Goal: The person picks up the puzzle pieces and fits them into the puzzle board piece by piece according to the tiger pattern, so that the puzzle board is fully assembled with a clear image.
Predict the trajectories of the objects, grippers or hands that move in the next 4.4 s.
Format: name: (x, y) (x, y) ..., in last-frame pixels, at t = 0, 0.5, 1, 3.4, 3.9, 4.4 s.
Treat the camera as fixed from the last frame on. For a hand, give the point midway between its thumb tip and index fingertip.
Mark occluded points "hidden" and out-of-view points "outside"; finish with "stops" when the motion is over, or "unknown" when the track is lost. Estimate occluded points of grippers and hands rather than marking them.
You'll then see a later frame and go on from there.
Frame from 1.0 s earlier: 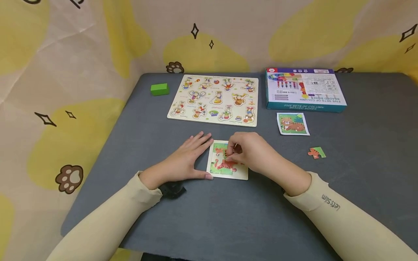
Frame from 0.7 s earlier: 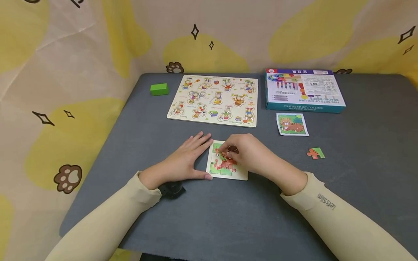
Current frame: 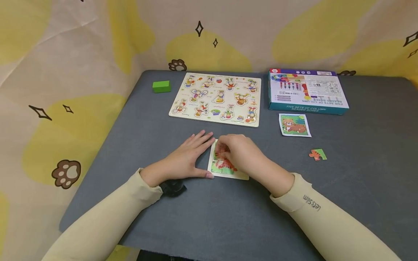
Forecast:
orange and green corner puzzle piece: (318, 154) (318, 154) (318, 154) (310, 157) (255, 153) (238, 162)
right hand: (216, 155) (215, 157) (216, 160) (308, 159) (251, 161) (234, 166)

